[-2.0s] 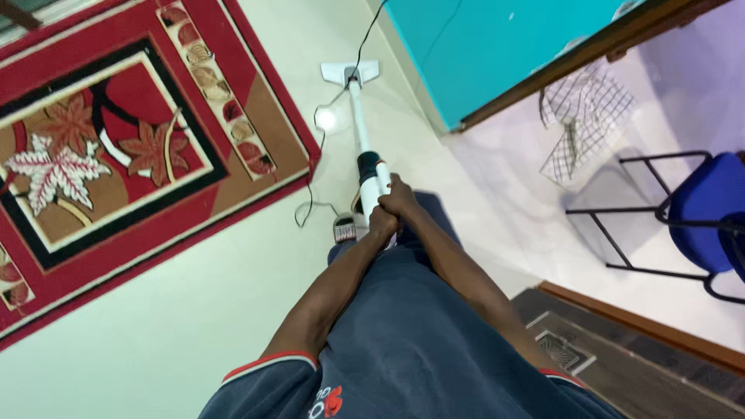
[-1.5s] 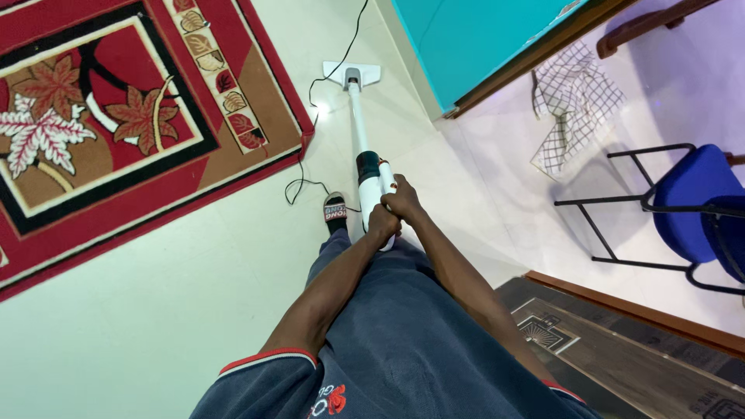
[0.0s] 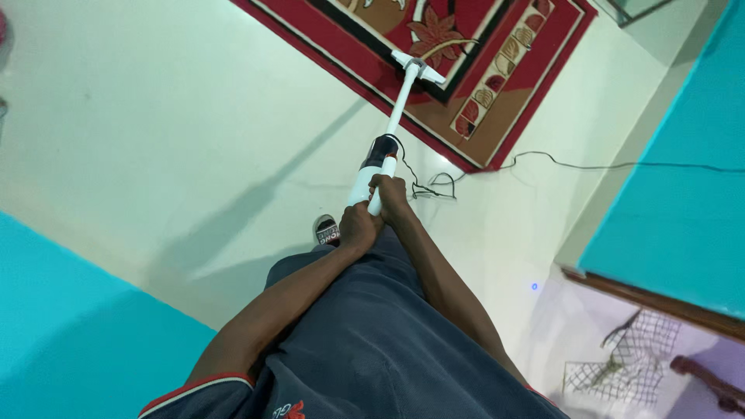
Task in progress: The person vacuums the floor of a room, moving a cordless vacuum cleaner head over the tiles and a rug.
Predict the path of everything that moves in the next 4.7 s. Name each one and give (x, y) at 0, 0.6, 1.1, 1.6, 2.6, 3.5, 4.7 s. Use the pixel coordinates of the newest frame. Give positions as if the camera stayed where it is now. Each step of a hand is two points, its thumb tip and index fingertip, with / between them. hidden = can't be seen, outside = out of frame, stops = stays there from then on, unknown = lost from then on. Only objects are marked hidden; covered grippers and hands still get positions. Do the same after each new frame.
white stick vacuum cleaner: (384, 148) (221, 104) (172, 53) outside outside outside outside
left hand: (382, 212)/(373, 212) (282, 128)/(278, 141) (238, 75)/(227, 90) (168, 3)/(163, 18) outside outside outside
right hand: (372, 184)/(374, 184) (253, 130)/(256, 133) (203, 76)/(217, 76) outside/(147, 5) outside outside outside

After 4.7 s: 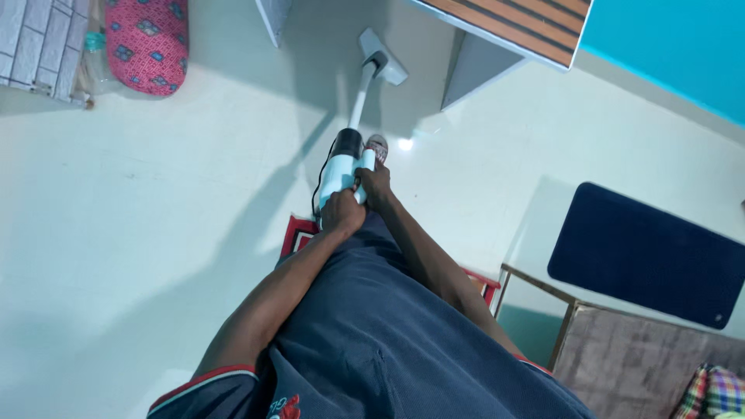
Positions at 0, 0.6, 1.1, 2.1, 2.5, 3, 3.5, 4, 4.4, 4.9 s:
white stick vacuum cleaner: (348, 141) (331, 108) (342, 53) (326, 196) (299, 268) (244, 313) (202, 415) outside outside outside
left hand: (361, 201)/(355, 194) (351, 157)/(344, 162) (377, 98)/(365, 100) (354, 241)/(346, 245) (338, 305)/(331, 307) (264, 350)/(283, 341) outside outside outside outside
right hand: (358, 172)/(361, 163) (333, 131)/(338, 128) (358, 77)/(361, 76) (333, 215)/(334, 214) (300, 287)/(302, 279) (261, 355)/(261, 351) outside outside outside outside

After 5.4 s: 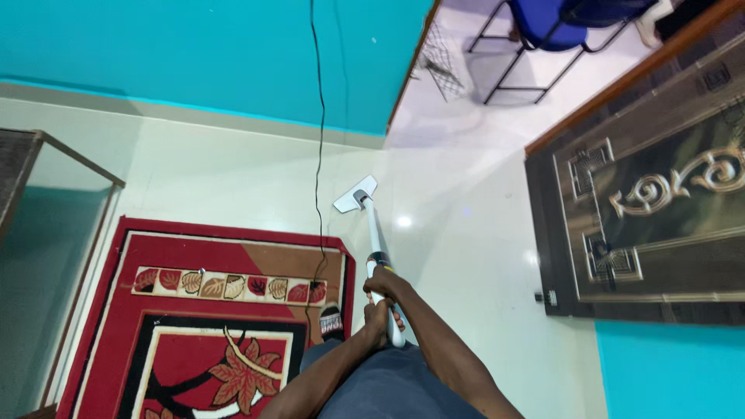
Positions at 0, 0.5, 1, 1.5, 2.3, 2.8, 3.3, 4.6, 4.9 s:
white stick vacuum cleaner: (378, 261) (355, 208) (363, 170) (362, 222) (406, 322) (410, 341) (409, 356) (423, 381) (425, 380)
left hand: (393, 302)/(392, 308) (377, 233)/(377, 242) (387, 178)/(385, 185) (386, 252)/(389, 260) (440, 366)/(431, 373) (453, 395)/(439, 393) (459, 411)/(447, 408) outside outside
right hand: (367, 290)/(371, 291) (351, 232)/(359, 229) (353, 191)/(354, 194) (361, 243)/(362, 243) (405, 346)/(406, 345) (423, 368)/(423, 366) (429, 387)/(429, 380) (442, 418)/(442, 412) outside/(445, 409)

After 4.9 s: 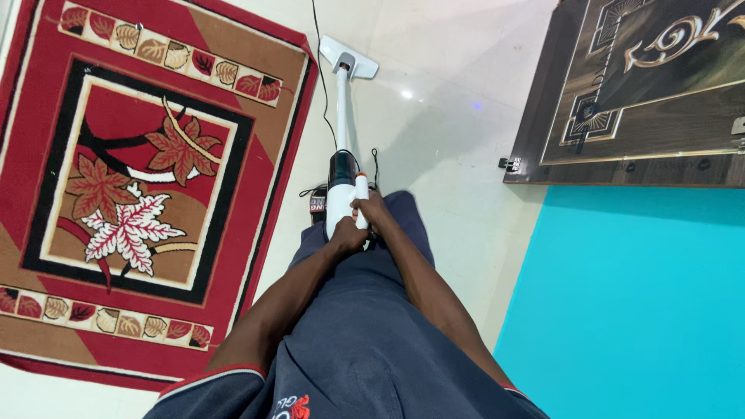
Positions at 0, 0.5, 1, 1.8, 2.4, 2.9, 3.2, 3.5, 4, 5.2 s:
white stick vacuum cleaner: (342, 164) (356, 158) (383, 192) (406, 190) (437, 173) (440, 153) (439, 144) (439, 143) (435, 160) (423, 293)
left hand: (368, 234)/(364, 232) (388, 220)/(379, 221) (405, 249)/(394, 245) (426, 254)/(423, 241) (438, 236)/(425, 227) (435, 214)/(425, 208) (437, 203)/(425, 200) (441, 201)/(428, 199) (437, 215)/(422, 215) (374, 349)/(373, 338)
right hand: (351, 203)/(357, 198) (370, 194)/(371, 196) (397, 218)/(398, 220) (422, 218)/(419, 218) (436, 201)/(435, 204) (437, 184)/(436, 188) (436, 175)/(436, 180) (436, 174)/(437, 178) (430, 187)/(431, 190) (396, 317)/(393, 322)

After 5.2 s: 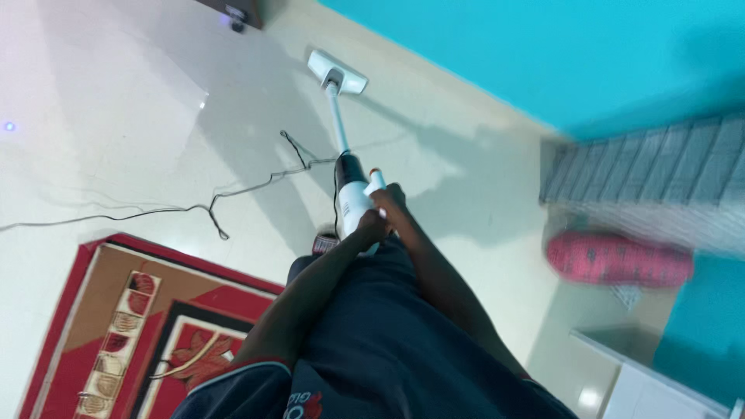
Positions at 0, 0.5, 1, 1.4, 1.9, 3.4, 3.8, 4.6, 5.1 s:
white stick vacuum cleaner: (349, 168) (411, 233) (496, 299) (510, 395) outside outside outside outside outside
left hand: (397, 226)/(388, 223) (420, 296)/(408, 300) (465, 358)/(456, 345) (464, 416)/(465, 392) outside/(460, 406) outside outside outside outside
right hand: (369, 198)/(376, 201) (417, 267)/(417, 273) (476, 330)/(471, 329) (478, 399)/(471, 395) outside outside outside outside outside

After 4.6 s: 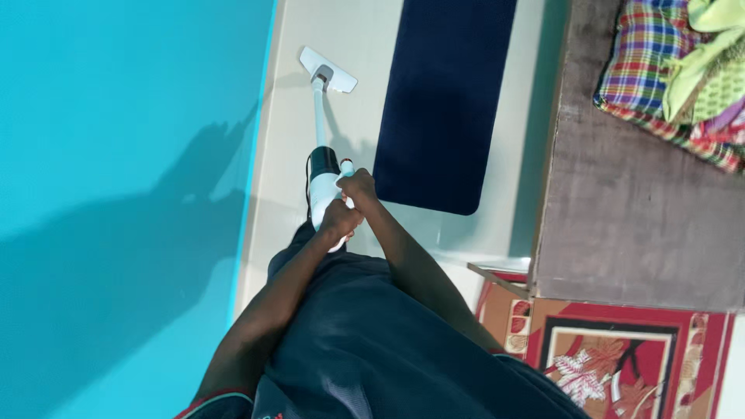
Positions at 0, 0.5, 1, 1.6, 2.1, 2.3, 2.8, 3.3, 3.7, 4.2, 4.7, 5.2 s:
white stick vacuum cleaner: (324, 161) (323, 90) (330, 48) (344, 56) (374, 94) (377, 111) (385, 184) (407, 289) (463, 351) (472, 399) outside outside
left hand: (361, 212)/(355, 220) (345, 142)/(339, 155) (334, 108)/(325, 115) (353, 113)/(345, 114) (389, 141)/(385, 143) (400, 156)/(389, 158) (432, 214)/(422, 218) (461, 289)/(454, 290) (513, 341)/(510, 337) (495, 385)/(496, 377) outside outside
right hand: (338, 180)/(345, 186) (333, 120)/(340, 123) (326, 77)/(337, 83) (340, 78)/(350, 83) (363, 121)/(367, 124) (372, 138)/(371, 139) (393, 207)/(391, 202) (421, 296)/(420, 289) (478, 349)/(472, 340) (486, 388)/(468, 391) outside outside

